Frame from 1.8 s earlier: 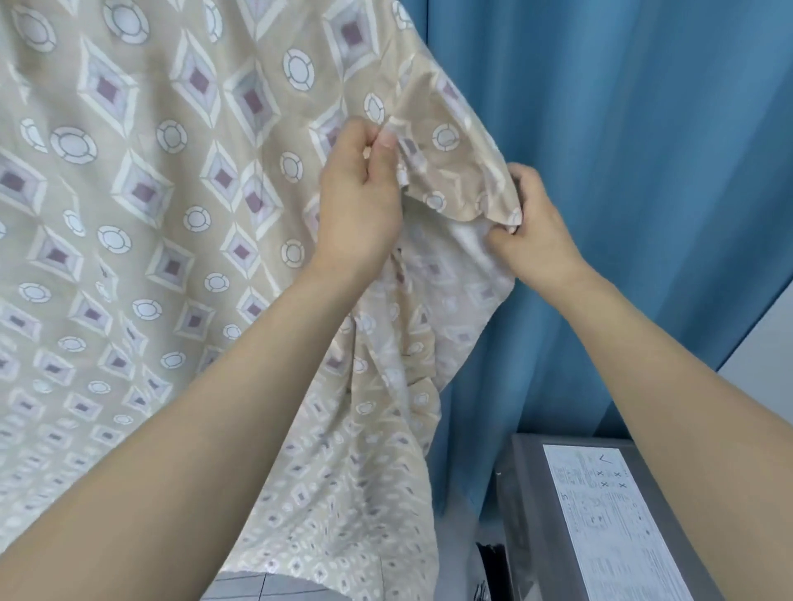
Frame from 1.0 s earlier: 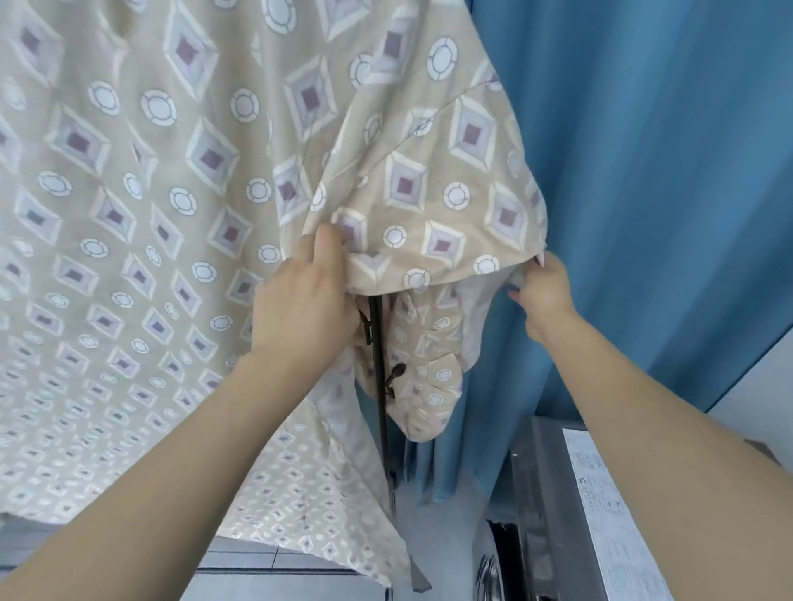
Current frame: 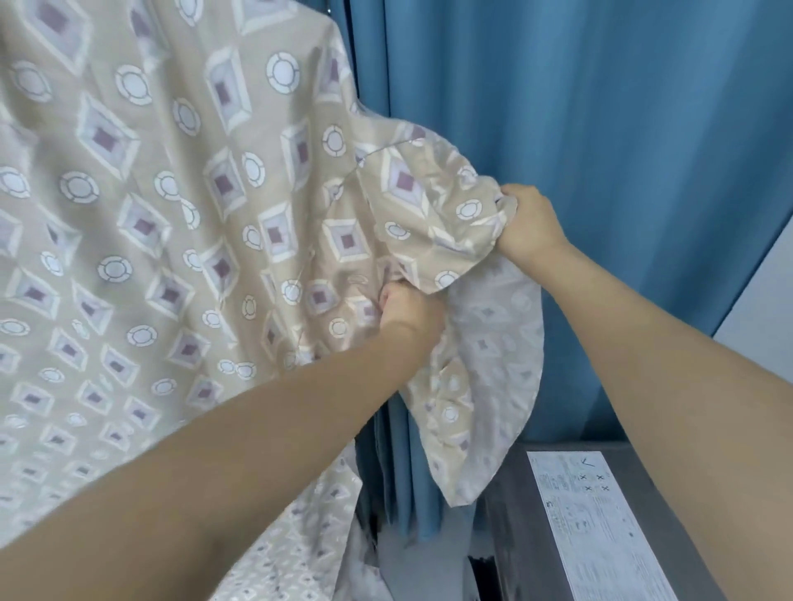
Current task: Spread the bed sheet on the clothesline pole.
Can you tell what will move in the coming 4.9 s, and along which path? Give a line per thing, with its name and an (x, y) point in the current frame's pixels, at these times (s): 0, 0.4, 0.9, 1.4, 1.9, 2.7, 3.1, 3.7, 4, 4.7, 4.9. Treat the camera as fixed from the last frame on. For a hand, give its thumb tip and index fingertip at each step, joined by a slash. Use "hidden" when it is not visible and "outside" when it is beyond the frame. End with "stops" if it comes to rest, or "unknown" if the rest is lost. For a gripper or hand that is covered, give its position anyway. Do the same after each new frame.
beige patterned bed sheet: (229, 260) (240, 267) (157, 274) (100, 244) (95, 244) (119, 247) (157, 274) (150, 273) (181, 290) (149, 286) (158, 282)
left hand: (399, 325)/(406, 327) (456, 346)/(463, 301) (301, 308)/(317, 310) (280, 252)/(227, 181) (291, 204)/(257, 223) (277, 203)/(259, 215) (334, 242)/(316, 249) (275, 315)/(265, 296) (307, 443)/(334, 405) (204, 418)/(201, 399) (261, 383)/(261, 362)
right hand: (489, 211)/(505, 220) (501, 166)/(519, 167) (450, 276)/(473, 293) (363, 173)/(340, 194) (338, 271)/(343, 261) (364, 268)/(375, 256) (376, 353)/(379, 326) (348, 370)/(345, 369) (379, 388)/(363, 367) (331, 397)/(338, 347) (340, 367)/(331, 379)

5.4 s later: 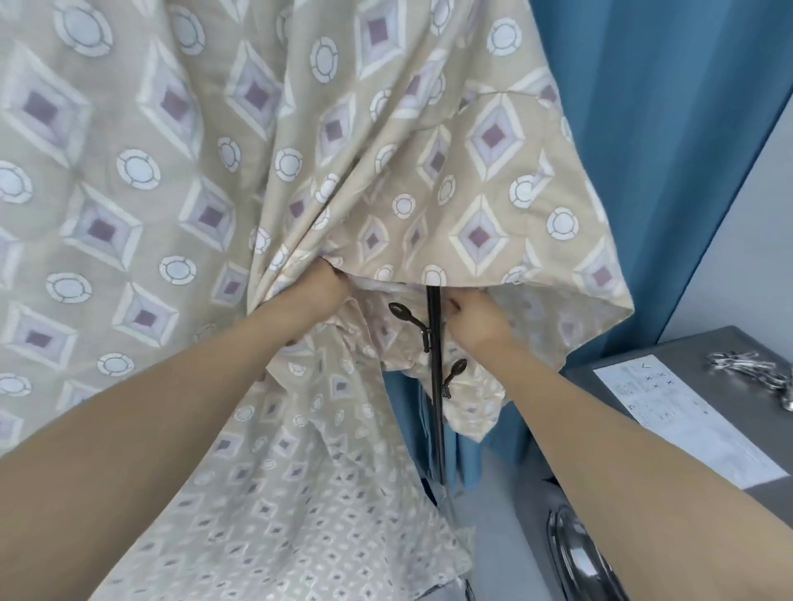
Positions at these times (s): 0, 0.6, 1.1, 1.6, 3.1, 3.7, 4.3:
beige patterned bed sheet: (248, 248) (260, 261) (300, 301) (316, 285) (290, 209) (386, 220) (386, 202)
left hand: (340, 269)/(338, 278) (374, 400)/(373, 399) unknown
right hand: (454, 306)/(448, 318) (479, 391)/(468, 389) (499, 448)/(501, 450) (542, 411)/(546, 419) (512, 125)/(501, 97) (510, 122)/(521, 131) (490, 40)/(468, 44)

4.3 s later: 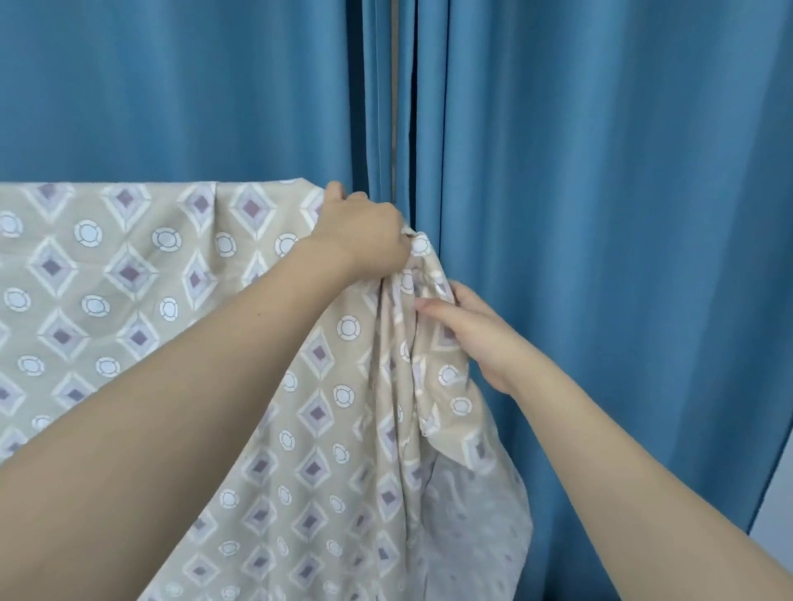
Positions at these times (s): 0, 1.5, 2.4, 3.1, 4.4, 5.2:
beige patterned bed sheet: (310, 403) (142, 320) (207, 384) (225, 419) (387, 438) (305, 484)
left hand: (399, 230)/(381, 248) (251, 122)/(257, 154) (393, 327)/(359, 284) (444, 386)/(390, 330) (542, 217)/(517, 231) outside
right hand: (417, 303)/(415, 295) (449, 133)/(441, 158) (457, 329)/(429, 279) (461, 344)/(469, 306) (566, 413)/(551, 394) (506, 399)/(492, 406)

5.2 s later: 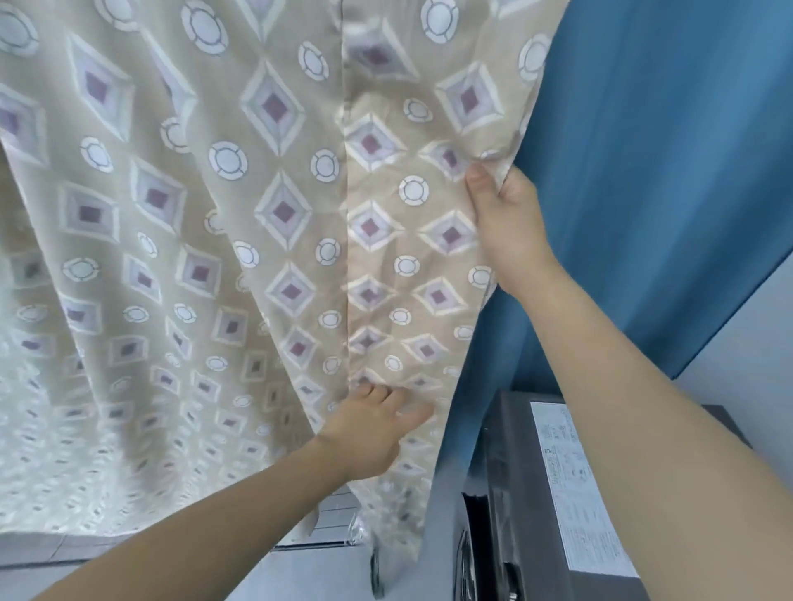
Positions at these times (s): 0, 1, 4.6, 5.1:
beige patterned bed sheet: (248, 260) (222, 289) (180, 204) (148, 147)
left hand: (388, 436)/(421, 403) (377, 410)/(371, 392) (385, 335)/(389, 348) outside
right hand: (470, 160)/(454, 173) (397, 284)/(384, 295) (478, 185)/(440, 199) outside

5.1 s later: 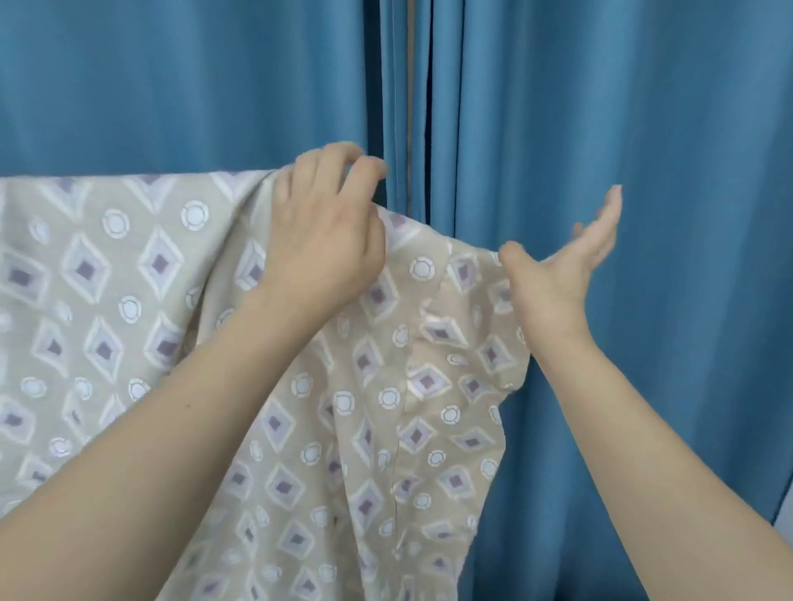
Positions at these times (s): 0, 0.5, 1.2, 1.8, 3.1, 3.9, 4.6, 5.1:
beige patterned bed sheet: (297, 397) (288, 367) (189, 359) (108, 342) (113, 339) (65, 327) outside outside
left hand: (356, 210)/(367, 178) (331, 143)/(338, 164) (205, 168)/(206, 143) (74, 188)/(80, 192) (86, 148)/(95, 198) (66, 153)/(66, 198) (16, 160)/(10, 196) outside
right hand: (514, 242)/(602, 188) (425, 181)/(459, 222) (281, 169)/(327, 205) (205, 166)/(225, 179) (251, 148)/(253, 194) (165, 160)/(182, 201) (25, 160)/(52, 203) (22, 155)/(34, 199)

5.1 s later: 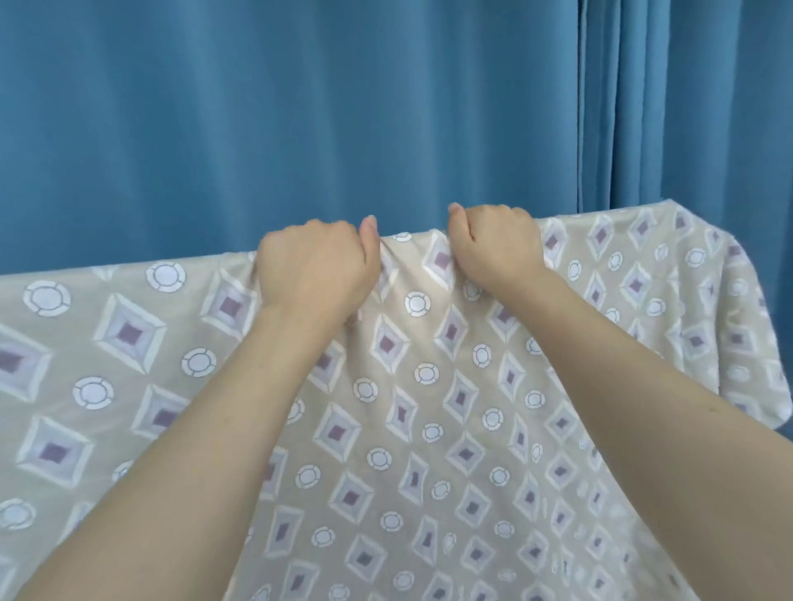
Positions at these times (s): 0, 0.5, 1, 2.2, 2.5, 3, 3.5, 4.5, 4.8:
beige patterned bed sheet: (390, 421) (313, 417) (238, 424) (97, 441) (77, 467) outside outside outside outside
left hand: (360, 217)/(332, 264) (236, 270)/(217, 287) (207, 230)/(195, 264) (60, 233)/(47, 275) outside outside outside outside outside
right hand: (456, 198)/(473, 242) (409, 207)/(432, 256) (280, 216)/(319, 266) (103, 220)/(158, 270) (144, 252)/(179, 289) (79, 236)/(120, 281) outside/(7, 301) outside outside

